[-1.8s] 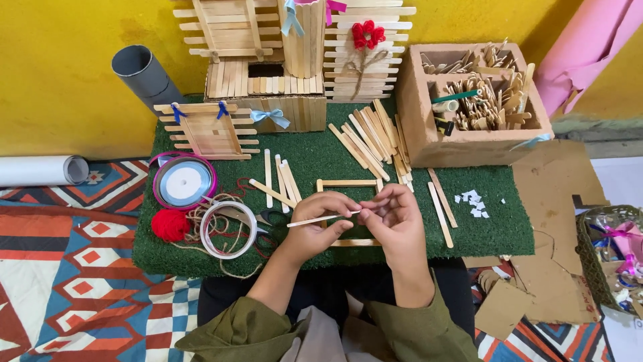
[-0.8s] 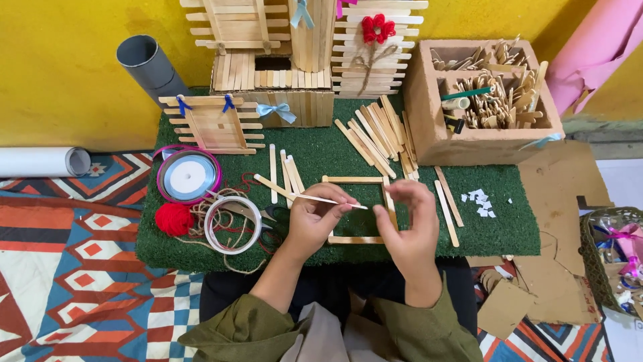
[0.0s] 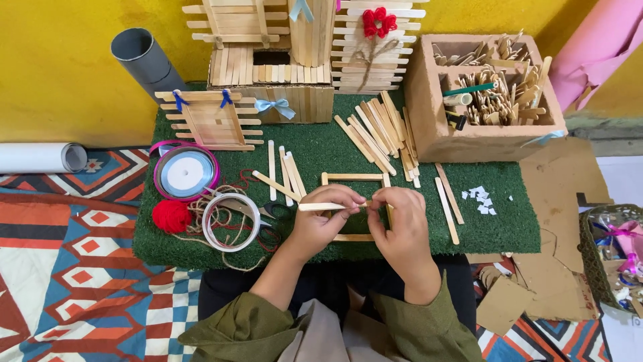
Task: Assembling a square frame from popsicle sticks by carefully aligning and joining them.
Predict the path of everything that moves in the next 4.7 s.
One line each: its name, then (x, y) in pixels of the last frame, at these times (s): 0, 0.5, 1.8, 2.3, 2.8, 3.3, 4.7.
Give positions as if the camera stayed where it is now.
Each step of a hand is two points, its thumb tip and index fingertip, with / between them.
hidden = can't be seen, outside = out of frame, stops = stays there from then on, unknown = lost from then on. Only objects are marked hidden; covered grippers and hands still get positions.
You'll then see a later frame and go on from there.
popsicle stick with white taped ends: (331, 206) (334, 204) (331, 205) (335, 205) (340, 184) (347, 177) (351, 177)
left hand: (362, 207)/(356, 208) (363, 207)/(357, 210) (362, 206)/(355, 208) (361, 208)/(357, 211) (354, 204)/(353, 194) (354, 199)/(357, 184) (354, 200)/(355, 185)
right hand: (372, 206)/(374, 198) (372, 206)/(366, 196) (367, 204)/(388, 199) (373, 204)/(394, 193) (367, 210)/(379, 200) (355, 217)/(361, 210) (355, 217)/(364, 215)

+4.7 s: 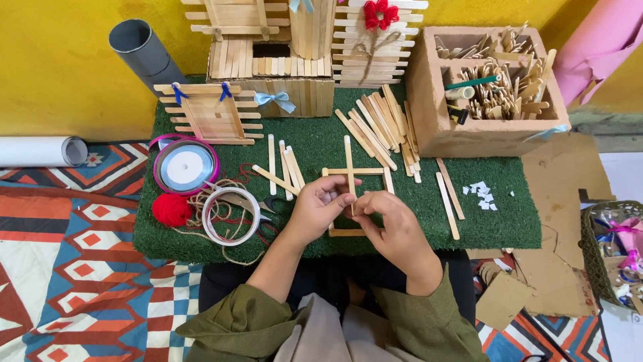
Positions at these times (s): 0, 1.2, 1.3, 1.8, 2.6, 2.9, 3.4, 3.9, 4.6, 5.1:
left hand: (354, 196)/(355, 181) (351, 197)/(347, 185) (352, 197)/(346, 186) (352, 199)/(349, 190) (356, 200)/(357, 188) (356, 201)/(358, 189) (355, 197)/(355, 174) (352, 198)/(354, 165) stops
right hand: (355, 213)/(364, 211) (357, 207)/(377, 197) (357, 208)/(377, 196) (361, 207)/(377, 196) (357, 212)/(373, 199) (363, 203)/(373, 199) (355, 215)/(361, 215) (351, 213)/(356, 216) (353, 215)/(364, 218) (353, 213)/(363, 216)

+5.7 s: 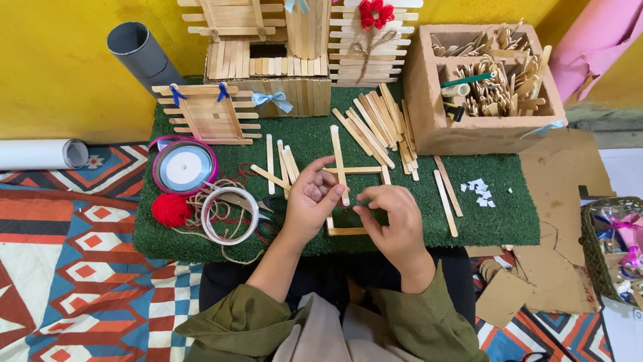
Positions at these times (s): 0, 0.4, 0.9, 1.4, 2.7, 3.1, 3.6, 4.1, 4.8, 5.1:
popsicle stick with white taped ends: (340, 165) (348, 171) (337, 170) (337, 170) (336, 169) (333, 169) (335, 169) (326, 175) (336, 205) (330, 194)
left hand: (342, 187)/(333, 156) (350, 195)/(340, 163) (346, 191)/(344, 169) (343, 188)/(344, 169) (343, 187)/(344, 171) (342, 185)/(341, 169) (343, 188)/(344, 173) (342, 184)/(336, 173) (358, 204)/(349, 200) (352, 196)/(342, 198)
right hand: (356, 203)/(369, 206) (352, 206)/(355, 208) (354, 201)/(350, 203) (359, 199)/(353, 207) (353, 199)/(350, 206) (352, 202)/(356, 207) (352, 201)/(352, 209) (357, 196)/(360, 197) (365, 191)/(365, 192) (370, 193)/(368, 197)

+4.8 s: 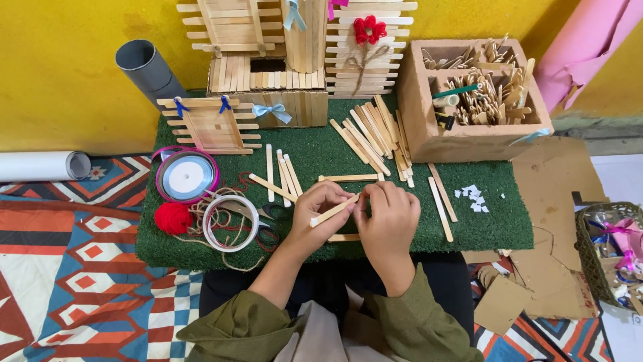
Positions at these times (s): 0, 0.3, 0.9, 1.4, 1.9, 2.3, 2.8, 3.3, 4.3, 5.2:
popsicle stick with white taped ends: (335, 210) (329, 199) (322, 195) (325, 195) (325, 196) (328, 199) (326, 189) (320, 212) (361, 187) (351, 198)
left hand: (356, 208)/(347, 205) (349, 202)/(340, 204) (343, 198)/(332, 200) (345, 199)/(338, 197) (345, 200)/(339, 197) (352, 205)/(346, 203) (355, 208)/(355, 205) (359, 215)/(356, 219) (351, 205)/(357, 202) (343, 198)/(341, 198)
right hand: (362, 196)/(362, 197) (367, 197)/(365, 202) (352, 202)/(356, 202) (358, 202)/(359, 199) (360, 203)/(361, 205) (363, 209)/(364, 207) (356, 210)/(357, 205) (357, 216)/(364, 209) (345, 215)/(347, 202) (360, 202)/(368, 183)

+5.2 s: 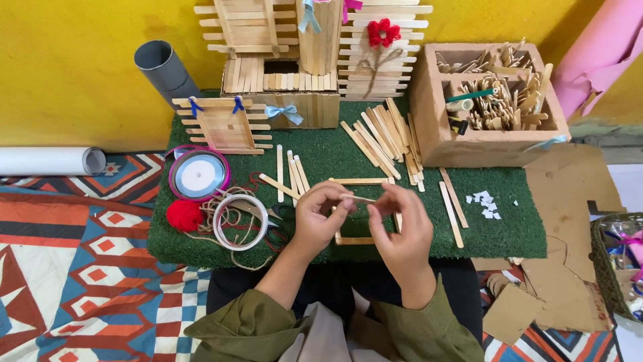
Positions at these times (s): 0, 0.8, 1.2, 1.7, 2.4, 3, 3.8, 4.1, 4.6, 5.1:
popsicle stick with white taped ends: (362, 199) (345, 193) (346, 194) (345, 196) stops
left hand: (353, 200)/(351, 199) (348, 195)/(344, 197) (347, 195)/(343, 204) (345, 195)/(344, 205) (349, 196)/(345, 204) (348, 196)/(341, 205) (351, 197)/(345, 204) (348, 196)/(342, 207) stops
right hand: (371, 204)/(380, 185) (341, 196)/(364, 181) (345, 199)/(371, 182) (345, 200)/(366, 187) (347, 201)/(371, 195) (342, 201)/(355, 195) (348, 195)/(353, 192) (345, 196)/(346, 196) (345, 196)/(344, 197) (339, 200)/(343, 202)

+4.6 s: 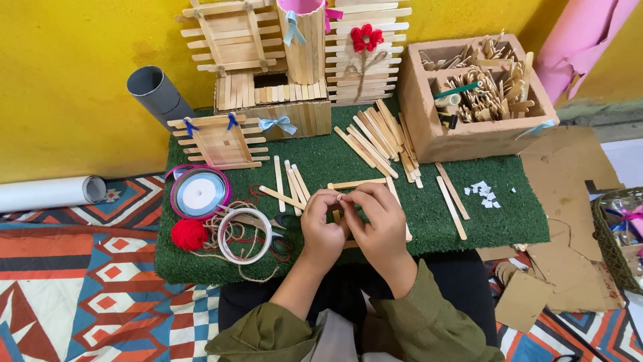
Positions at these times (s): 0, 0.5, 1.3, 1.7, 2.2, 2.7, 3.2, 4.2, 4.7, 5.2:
popsicle stick with white taped ends: (342, 198) (341, 199) (340, 201) (347, 200) (366, 200) (378, 204) (353, 211) stops
left hand: (350, 199)/(342, 208) (348, 200)/(342, 212) (352, 202)/(342, 216) (349, 200)/(341, 203) (348, 203)/(353, 200) (368, 224)/(365, 203) (358, 212)/(355, 211) (363, 212)/(363, 213) (350, 204)/(359, 209) (347, 205)/(349, 208)
right hand: (344, 198)/(344, 198) (339, 202)/(343, 204) (343, 200)/(345, 202) (355, 205)/(356, 202) (382, 192)/(374, 197) (390, 195)/(382, 200) (354, 217)/(356, 212) (359, 204)/(350, 210) (343, 204)/(345, 211) (363, 220)/(362, 202)

